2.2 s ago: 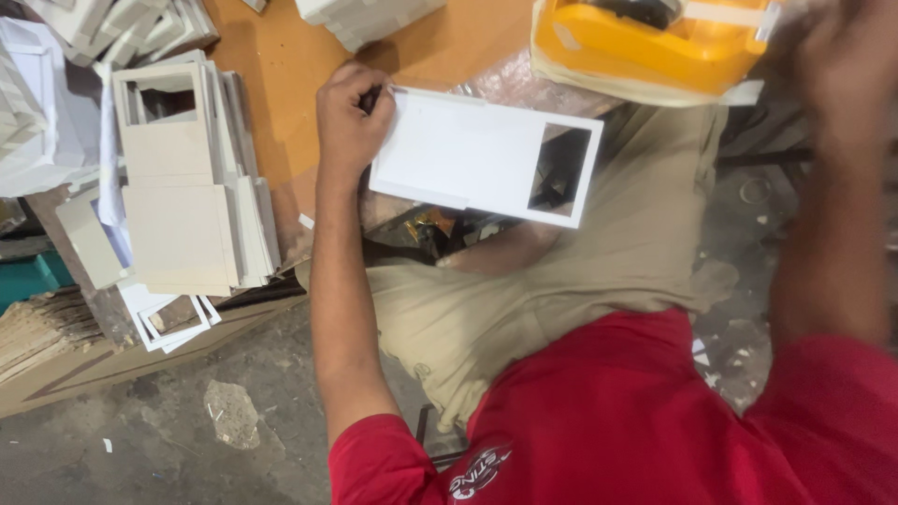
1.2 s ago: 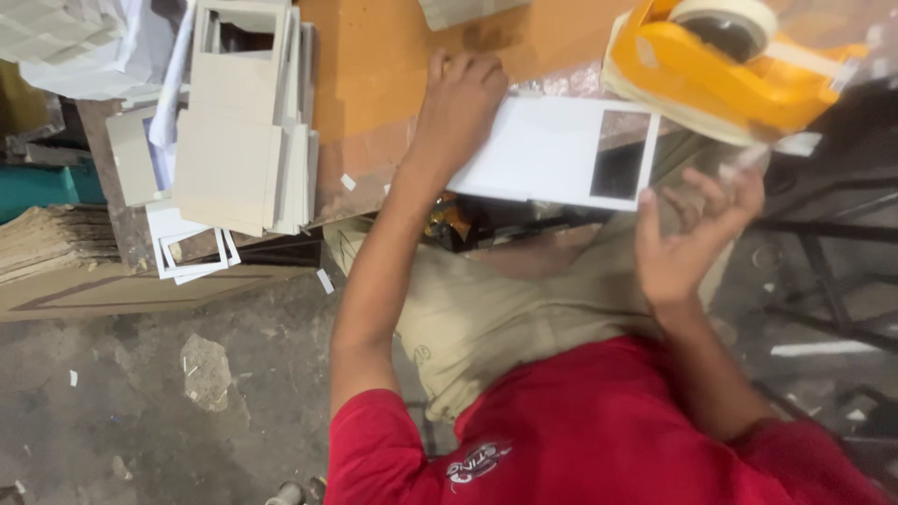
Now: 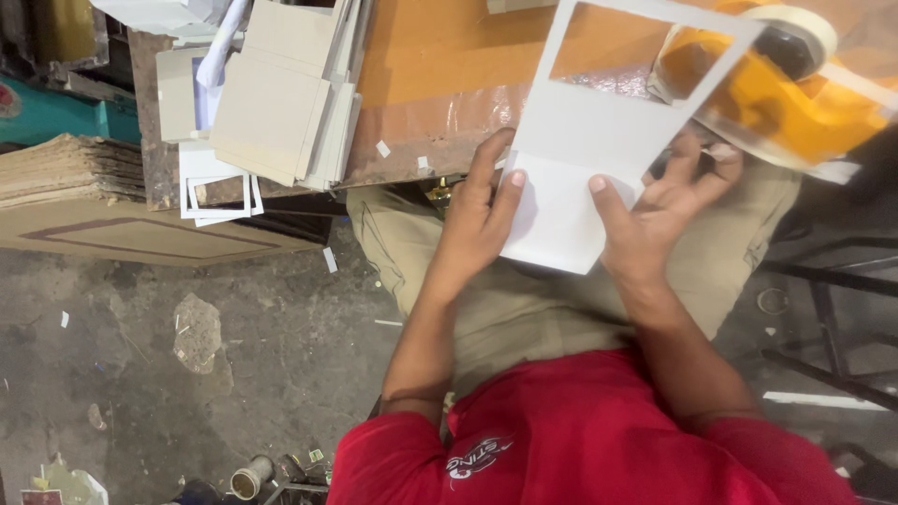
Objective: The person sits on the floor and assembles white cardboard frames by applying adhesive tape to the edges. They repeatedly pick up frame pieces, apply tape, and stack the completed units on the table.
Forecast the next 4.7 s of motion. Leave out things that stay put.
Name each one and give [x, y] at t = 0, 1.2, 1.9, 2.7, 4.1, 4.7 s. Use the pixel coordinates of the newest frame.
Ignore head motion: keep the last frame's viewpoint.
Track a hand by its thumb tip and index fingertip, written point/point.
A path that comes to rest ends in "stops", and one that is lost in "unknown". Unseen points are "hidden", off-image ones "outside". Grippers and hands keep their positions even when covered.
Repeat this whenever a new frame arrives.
white cardboard box frame with window: [600, 147] [532, 221] [529, 222] [515, 210] [486, 218] [556, 219]
left hand: [518, 174]/[508, 131] [520, 213]/[508, 210] [524, 217]/[514, 215] [528, 223]/[517, 216] [544, 245]/[536, 226] [502, 183]/[490, 172]
right hand: [600, 181]/[716, 148] [588, 198]/[612, 115] [573, 204]/[585, 124] [571, 211]/[584, 130] [563, 222]/[596, 129] [675, 260]/[602, 129]

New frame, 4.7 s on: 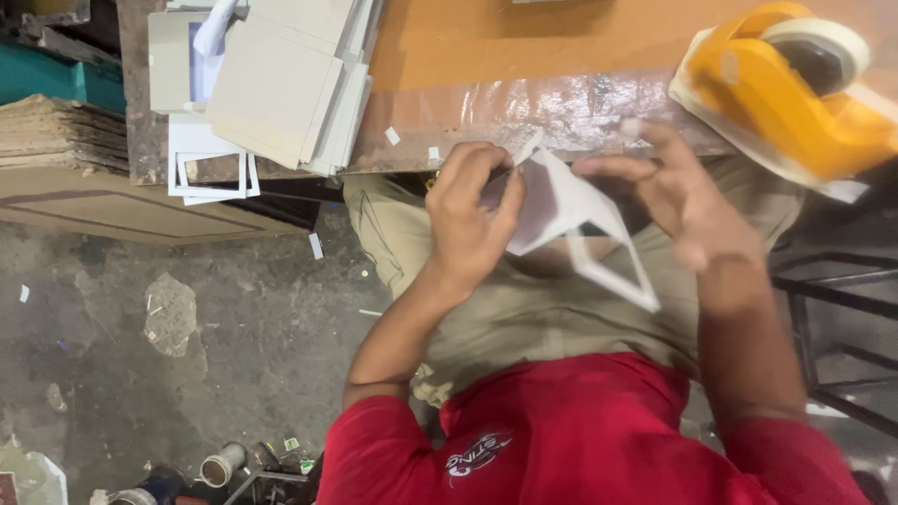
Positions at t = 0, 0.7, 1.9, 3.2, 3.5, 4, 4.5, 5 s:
white cardboard box frame with window: [568, 213] [605, 168] [561, 251] [574, 297] [589, 316] [559, 288] [532, 275] [534, 280]
small piece of white tape: [630, 128] hidden hidden [644, 232] [656, 250] [627, 237] [604, 228] [604, 239]
left hand: [515, 173]/[505, 160] [517, 166]/[509, 158] [521, 206]/[522, 194] [504, 253]/[484, 214] [515, 275]/[517, 244] [468, 260]/[475, 246] [492, 291]/[498, 282] [497, 310]/[512, 303]
right hand: [688, 263]/[624, 125] [620, 172]/[626, 137] [590, 261]/[601, 202] [595, 260]/[643, 231] [623, 277]/[638, 239] [669, 181]/[671, 179] [621, 223]/[645, 121] [609, 245]/[611, 144]

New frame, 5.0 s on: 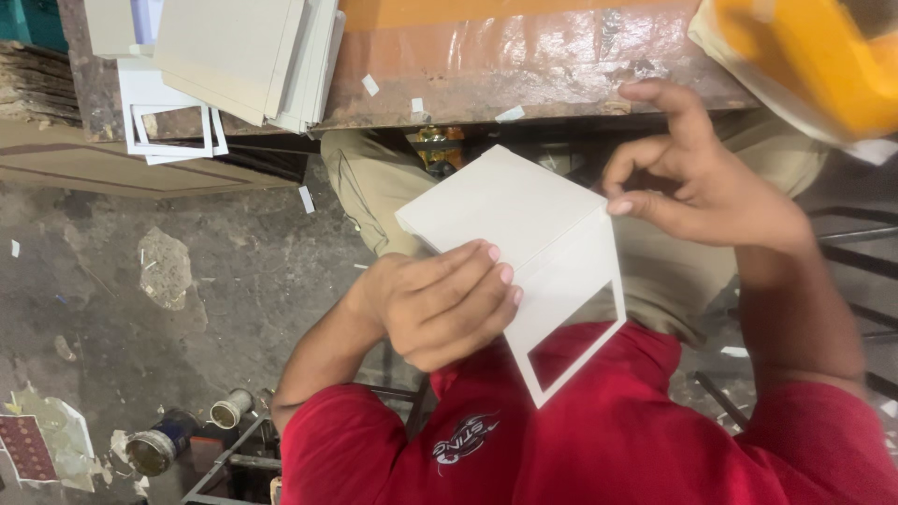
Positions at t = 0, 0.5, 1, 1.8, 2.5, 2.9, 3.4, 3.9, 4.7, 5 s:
white cardboard box frame with window: [533, 255] [530, 253] [531, 254] [563, 225] [516, 53] [524, 55] [539, 70] [554, 69] outside outside
left hand: [493, 288]/[509, 281] [491, 286]/[509, 281] [500, 294]/[515, 285] [463, 216]/[448, 190] [421, 30]/[454, 32] outside [513, 1]/outside outside/[529, 2] outside [552, 4]/outside
right hand: [617, 210]/[624, 95] [633, 213]/[636, 108] [624, 214]/[622, 108] [640, 70]/[651, 19] [562, 13]/outside [561, 7]/outside [557, 11]/outside [569, 22]/[578, 2] outside outside

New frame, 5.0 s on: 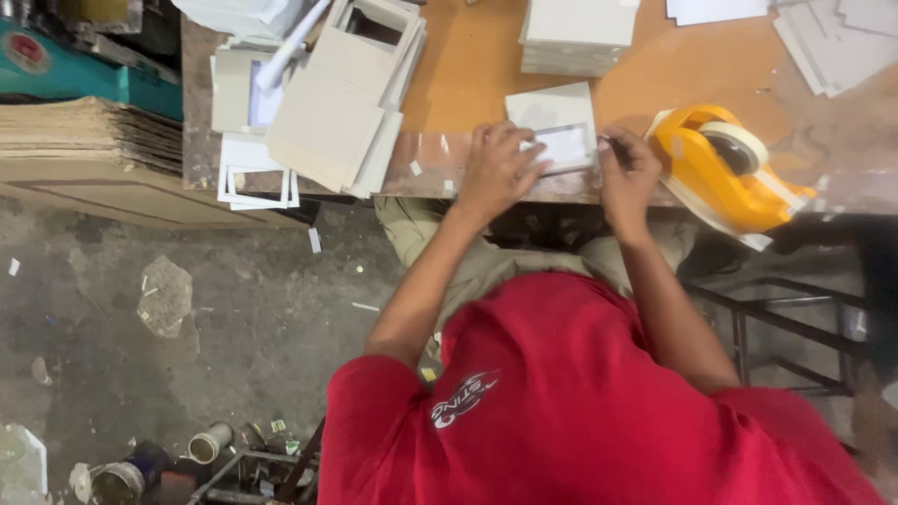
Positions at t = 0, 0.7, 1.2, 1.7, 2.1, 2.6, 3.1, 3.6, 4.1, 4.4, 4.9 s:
white cardboard box frame with window: [553, 126] [547, 132] [542, 131] [539, 131] [540, 133] [539, 133] [542, 133] [542, 132] [545, 131] [545, 134] [537, 144]
left hand: [543, 160]/[539, 145] [554, 178]/[550, 167] [550, 177]/[546, 167] [550, 180]/[544, 169] [549, 182]/[543, 172] [548, 186]/[543, 176] [548, 183]/[543, 173] [549, 182]/[543, 173] [550, 183]/[544, 173] [551, 185]/[545, 175] [539, 192]/[537, 183]
right hand: [604, 143]/[607, 130] [767, 216]/[779, 200] [785, 217]/[792, 222] [786, 222]/[817, 199] [785, 239]/[818, 225] [801, 240]/[810, 238] [760, 233]/[763, 225] [771, 237]/[773, 236] [774, 248]/[768, 241] [790, 249]/[790, 245] [747, 241]/[766, 231]

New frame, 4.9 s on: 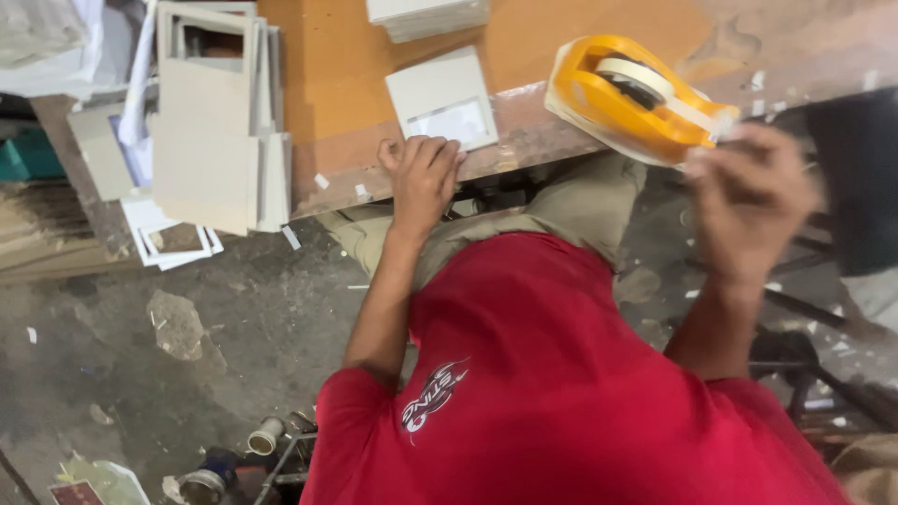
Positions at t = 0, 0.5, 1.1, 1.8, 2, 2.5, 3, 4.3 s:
white cardboard box frame with window: [442, 101] [423, 100] [429, 95] [428, 83] [428, 88] [436, 86] [437, 87] [399, 120]
left hand: [461, 154]/[455, 145] [460, 147]/[450, 130] [463, 147]/[447, 127] [465, 132]/[462, 122] [459, 147]/[457, 128] [459, 143]/[458, 132] [456, 145]/[456, 127] [440, 175]/[331, 118]
right hand: [690, 159]/[707, 144] [487, 143]/[516, 84] [477, 127]/[511, 71] [486, 130]/[504, 75] [482, 132]/[508, 73] [485, 134]/[510, 72] [483, 131]/[514, 74] [461, 155]/[518, 59]

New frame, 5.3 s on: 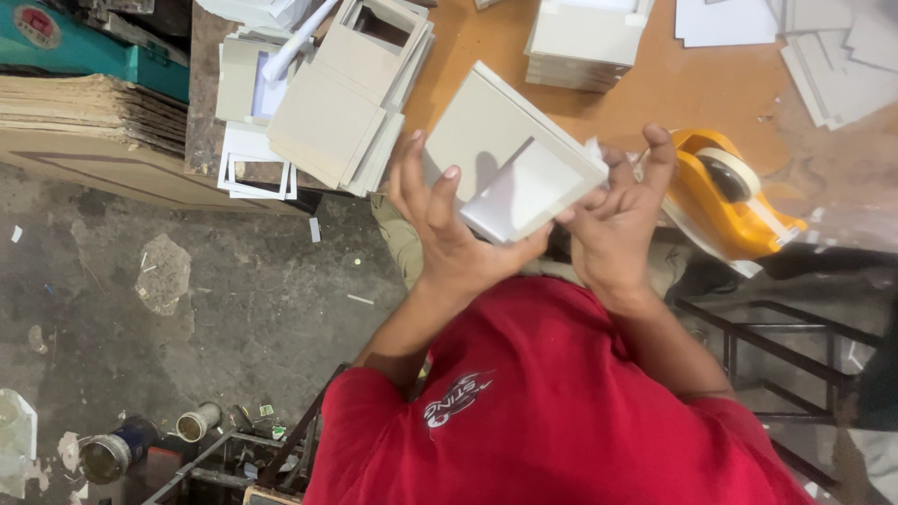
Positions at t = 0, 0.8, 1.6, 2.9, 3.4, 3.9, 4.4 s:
white cardboard box frame with window: [508, 157] [502, 164] [483, 163] [482, 161] [479, 151] [481, 148] [489, 144]
left hand: [544, 212]/[452, 170] [486, 212]/[510, 128] [519, 197]/[511, 187] [514, 194]/[508, 184] [510, 192]/[504, 186] [510, 186]/[502, 158] [512, 186]/[468, 110]
right hand: [559, 209]/[651, 130] [567, 162]/[582, 124] [526, 179]/[558, 136] [520, 176]/[550, 145] [523, 180]/[547, 150] [523, 177]/[548, 157] [523, 172]/[555, 140]

